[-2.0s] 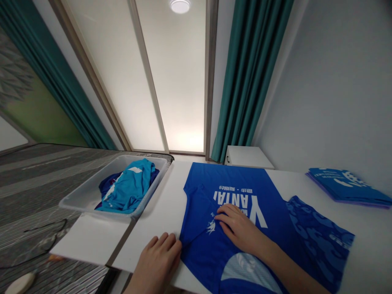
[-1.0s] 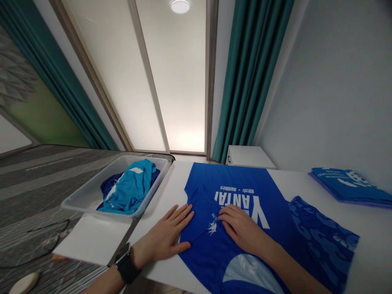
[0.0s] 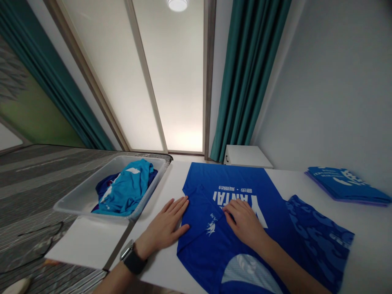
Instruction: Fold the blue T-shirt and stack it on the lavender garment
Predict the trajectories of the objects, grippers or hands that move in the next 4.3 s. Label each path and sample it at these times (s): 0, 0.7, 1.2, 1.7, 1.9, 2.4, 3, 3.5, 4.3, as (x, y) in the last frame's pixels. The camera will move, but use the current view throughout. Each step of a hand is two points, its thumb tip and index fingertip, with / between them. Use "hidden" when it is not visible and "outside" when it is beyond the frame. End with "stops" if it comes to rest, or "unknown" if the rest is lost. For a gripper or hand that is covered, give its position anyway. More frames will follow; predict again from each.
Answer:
left hand: (187, 226)/(191, 201) (188, 226)/(191, 201) (187, 225)/(192, 202) (182, 215)/(188, 197) (185, 219)/(189, 199) (187, 226)/(191, 202) (187, 240)/(192, 208) (181, 230)/(187, 207) (191, 243)/(200, 216)

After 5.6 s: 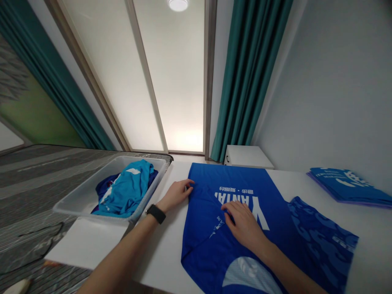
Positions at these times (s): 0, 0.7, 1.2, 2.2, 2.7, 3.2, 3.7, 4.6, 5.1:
left hand: (192, 187)/(195, 184) (189, 192)/(194, 186) (200, 221)/(202, 199) (190, 221)/(194, 199) (190, 218)/(192, 196) (189, 226)/(194, 203) (183, 258)/(191, 216) (197, 218)/(201, 197) (209, 214)/(214, 199)
right hand: (228, 213)/(221, 212) (229, 212)/(223, 211) (223, 221)/(212, 214) (193, 217)/(191, 200) (203, 206)/(199, 194) (192, 204)/(192, 189) unknown

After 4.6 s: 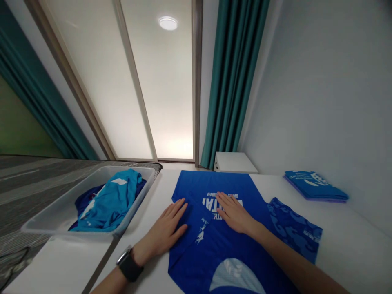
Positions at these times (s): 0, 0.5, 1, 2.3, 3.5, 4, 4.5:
blue YANTAI marathon T-shirt: (228, 226) (228, 225) (228, 225) (229, 225) (224, 218) (223, 215) (226, 218)
left hand: (186, 225)/(190, 204) (197, 221)/(202, 205) (180, 200)/(184, 198) (212, 220)/(219, 213) (271, 210)/(273, 211) (267, 202)/(271, 205) (265, 197)/(269, 201)
right hand: (217, 209)/(215, 196) (229, 214)/(225, 199) (237, 212)/(234, 199) (239, 214)/(231, 201) (306, 218)/(296, 212) (321, 225)/(320, 227) (302, 209)/(300, 203)

